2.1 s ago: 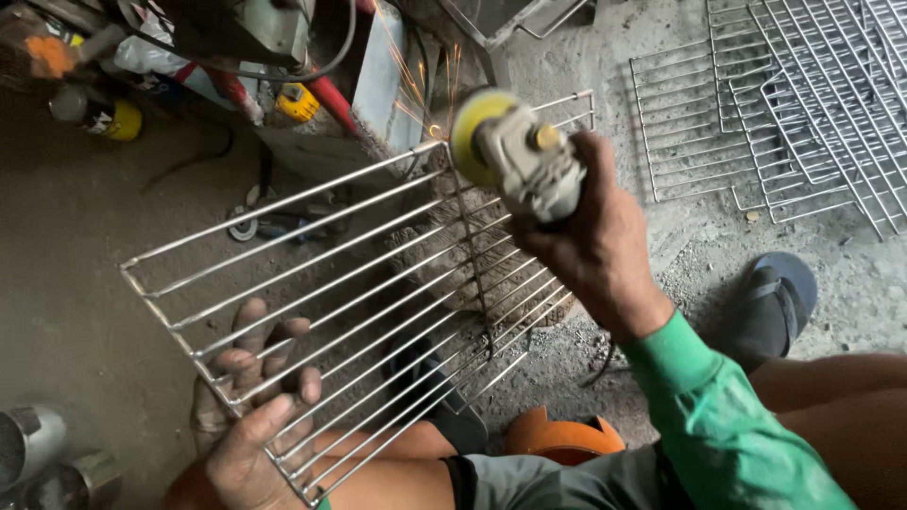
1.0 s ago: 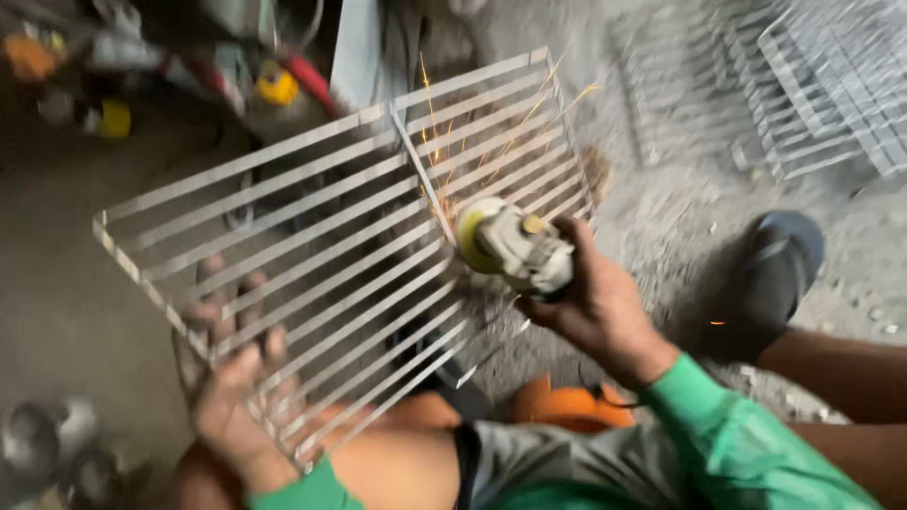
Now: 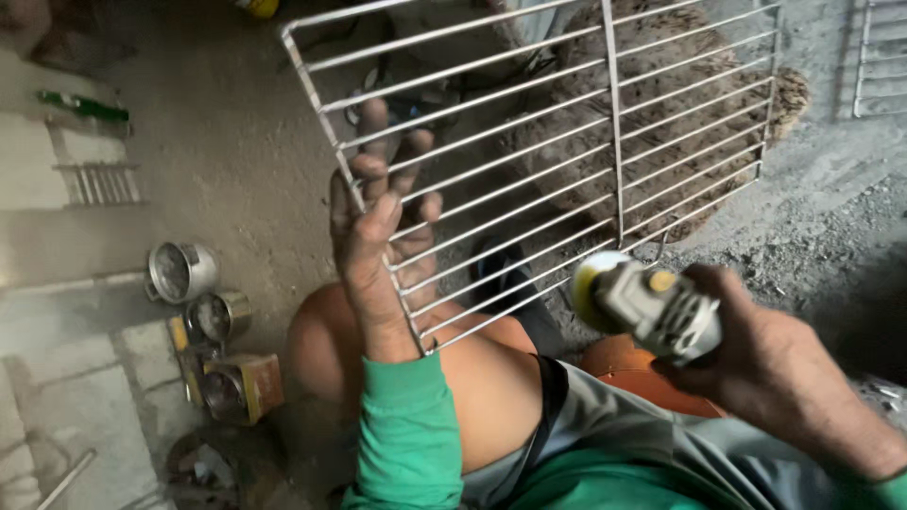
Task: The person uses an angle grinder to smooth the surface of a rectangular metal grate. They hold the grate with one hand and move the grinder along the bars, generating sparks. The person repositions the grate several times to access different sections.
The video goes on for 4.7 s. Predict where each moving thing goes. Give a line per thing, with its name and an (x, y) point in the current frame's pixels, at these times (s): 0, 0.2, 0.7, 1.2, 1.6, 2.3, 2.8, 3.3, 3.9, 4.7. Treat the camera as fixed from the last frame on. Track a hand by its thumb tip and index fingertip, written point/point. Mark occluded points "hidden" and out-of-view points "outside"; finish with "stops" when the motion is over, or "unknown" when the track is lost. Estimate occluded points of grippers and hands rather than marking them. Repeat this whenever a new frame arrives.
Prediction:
angle grinder with yellow disc: (655, 312) (695, 303) (692, 266) (646, 249) outside outside (757, 256) (783, 227) (786, 206) (818, 173)
rectangular metal grate: (574, 156) (556, 158) (543, 168) (558, 157) (640, 125) (627, 189) (623, 185) (639, 176) (626, 181) (663, 184)
left hand: (394, 211)/(379, 175) (337, 187)/(371, 171) (363, 202)/(375, 190) (369, 203)/(387, 207) (345, 247)/(347, 246) (478, 242)/(472, 238) (480, 201)/(482, 163) (496, 195)/(506, 163) (469, 170)/(504, 164) (509, 206)/(518, 190)
right hand: (665, 374)/(688, 280) (704, 364)/(719, 271) (684, 323)/(734, 253) (644, 303)/(694, 227) outside (886, 261)/outside (736, 299)/(800, 247) (734, 265)/(818, 215) (735, 240)/(830, 190) (775, 229)/(849, 150)

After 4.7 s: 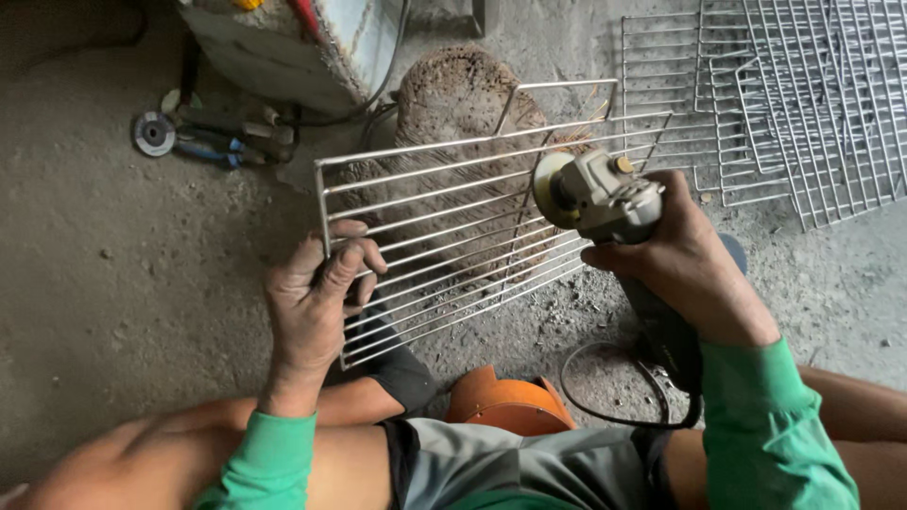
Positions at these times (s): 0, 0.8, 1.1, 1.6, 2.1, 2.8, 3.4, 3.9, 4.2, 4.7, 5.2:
angle grinder with yellow disc: (612, 205) (632, 201) (642, 190) (648, 208) (719, 211) (884, 216) outside outside outside outside outside
rectangular metal grate: (503, 220) (508, 226) (507, 236) (463, 176) (529, 201) outside outside outside stops
rectangular metal grate: hidden hidden hidden hidden outside outside outside outside outside outside (475, 305)
left hand: (354, 249)/(363, 229) (370, 261)/(381, 244) (366, 266)/(377, 247) (321, 221)/(322, 216) (464, 273)/(480, 266) (591, 73)/outside outside outside outside (744, 78)/(765, 50) (436, 348)/(446, 279)
right hand: (590, 253)/(628, 187) (590, 264)/(655, 180) (610, 254)/(661, 177) (605, 262)/(664, 179) (674, 259)/(724, 164) (855, 252)/(897, 198) outside outside outside (877, 328)/outside (832, 377)/outside

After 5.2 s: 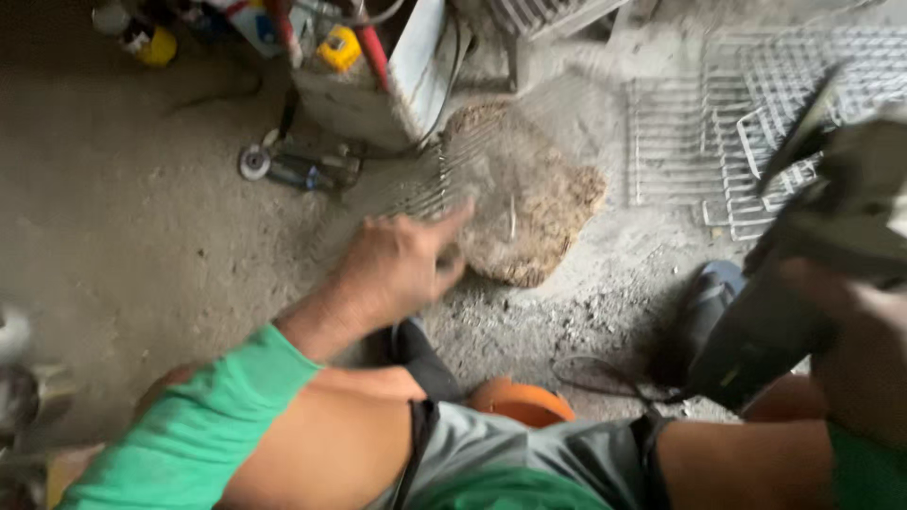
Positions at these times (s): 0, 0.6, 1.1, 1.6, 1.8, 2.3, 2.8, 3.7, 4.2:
angle grinder with yellow disc: (829, 234) (639, 225) (623, 223) (614, 231) (583, 247) (557, 177) (576, 168) (588, 222) (575, 277)
rectangular metal grate: (475, 170) (397, 168) (387, 183) (382, 183) (383, 195) (377, 194) (375, 186) stops
left hand: (460, 266)/(466, 208) (474, 220)/(474, 175) (463, 159)/(448, 123) (463, 161)/(449, 128) (462, 166)/(446, 133) (462, 163)/(445, 127) (466, 169)/(452, 133) (467, 178)/(455, 146) (461, 175)/(449, 145)
right hand: (748, 249)/(814, 175) (611, 250)/(645, 194) (612, 247)/(636, 200) (599, 261)/(621, 209) (568, 284)/(596, 225) (557, 205)/(566, 168) (581, 193)/(582, 161) (569, 254)/(595, 210) (563, 294)/(586, 255)

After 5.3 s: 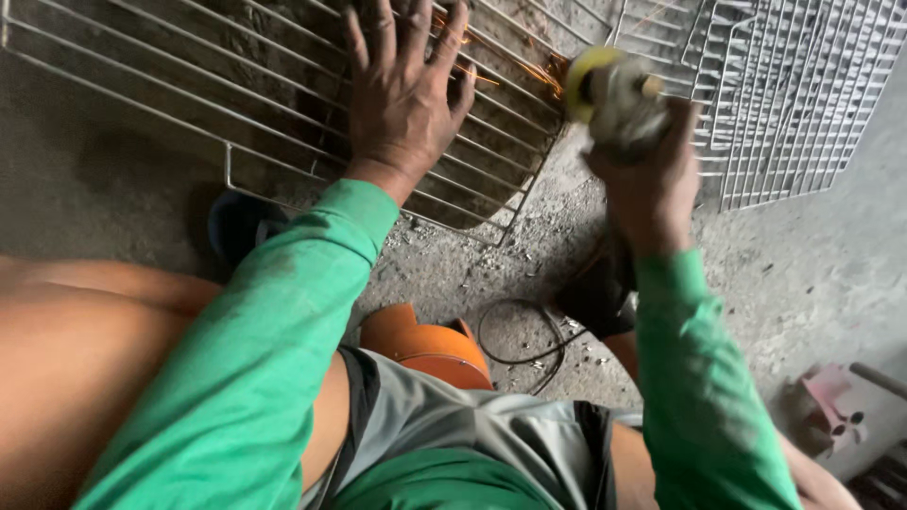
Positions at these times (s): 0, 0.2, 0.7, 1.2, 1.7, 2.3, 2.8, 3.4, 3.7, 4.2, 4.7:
angle grinder with yellow disc: (626, 113) (641, 73) (563, 224) (547, 252) (635, 100) (635, 130) (553, 309) (741, 310) (753, 315) (627, 266) (594, 204)
rectangular metal grate: (333, 71) (339, 76) (330, 80) (328, 82) (339, 69) (338, 61) (339, 64) (389, 108) (368, 90) (390, 55) (368, 93)
left hand: (472, 70)/outside (471, 76)/(463, 7) (463, 74)/(451, 1) (461, 67)/(444, 4) (469, 71)/(459, 14) (470, 72)/(460, 15) (483, 125)/(470, 34) (390, 202)/(475, 196) (397, 23)/(461, 48) (501, 98)/(507, 43) (473, 125)/(479, 67)
right hand: (588, 159)/(658, 113) (602, 113)/(671, 61) (562, 216)/(582, 201) (535, 284)/(575, 231) (594, 130)/(665, 82) (600, 162)/(654, 116) (552, 315)/(585, 278) (671, 324)/(773, 305) (684, 335)/(788, 315) (586, 292)/(662, 253) (580, 223)/(622, 189)

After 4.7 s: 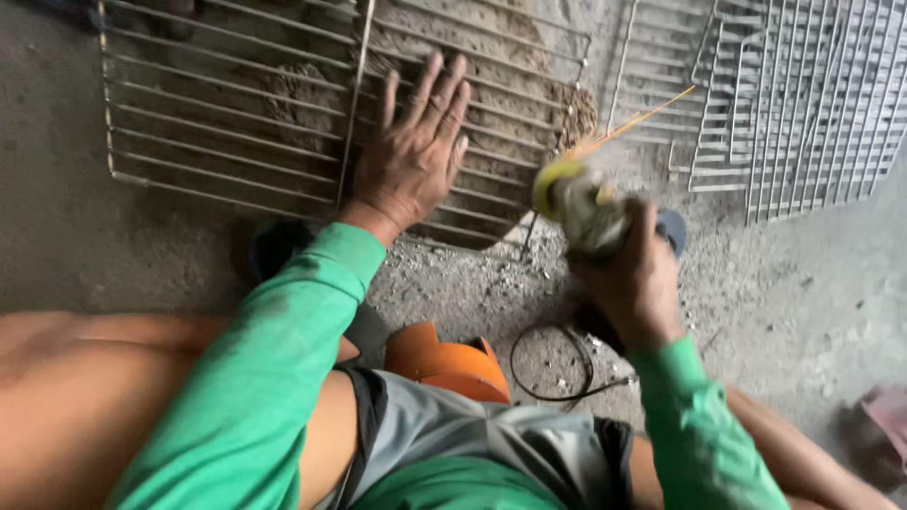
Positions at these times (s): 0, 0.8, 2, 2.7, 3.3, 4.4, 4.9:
angle grinder with yellow disc: (591, 215) (560, 231) (616, 135) (637, 114) (641, 97) (562, 281) (568, 238)
rectangular metal grate: (354, 106) (338, 104) (343, 96) (350, 95) (350, 88) (337, 109) (337, 109)
left hand: (463, 136)/(467, 77) (455, 127)/(461, 73) (457, 129)/(463, 75) (462, 129)/(464, 78) (463, 125)/(466, 77) (457, 114)/(457, 56) (458, 123)/(459, 71)
right hand: (577, 235)/(620, 199) (561, 249)/(596, 201) (593, 178)/(649, 112) (600, 154)/(651, 99) (603, 130)/(660, 78) (546, 312)/(589, 264) (573, 248)/(599, 210)

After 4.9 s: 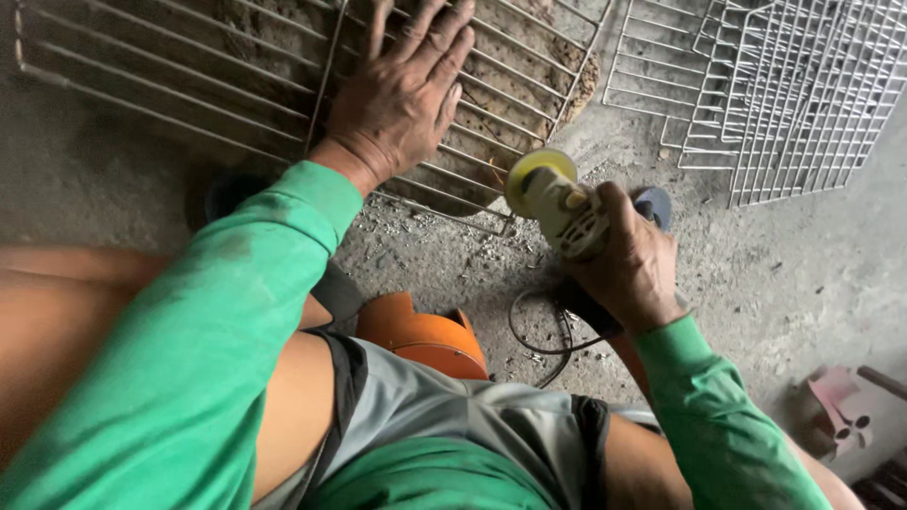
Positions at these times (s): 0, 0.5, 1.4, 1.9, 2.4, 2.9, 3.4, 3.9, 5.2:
angle grinder with yellow disc: (564, 213) (626, 122) (639, 63) (636, 116) (640, 122) (637, 126) (582, 223) (546, 258) (585, 180)
rectangular metal grate: (333, 57) (326, 49) (324, 33) (329, 31) (335, 31) (338, 29) (333, 38) (324, 60) (339, 61)
right hand: (567, 224)/(598, 183) (615, 156)/(659, 130) (640, 81)/(677, 30) (618, 159)/(673, 98) (606, 157)/(659, 111) (613, 149)/(662, 101) (561, 255)/(588, 213) (535, 279)/(571, 236) (575, 193)/(603, 176)

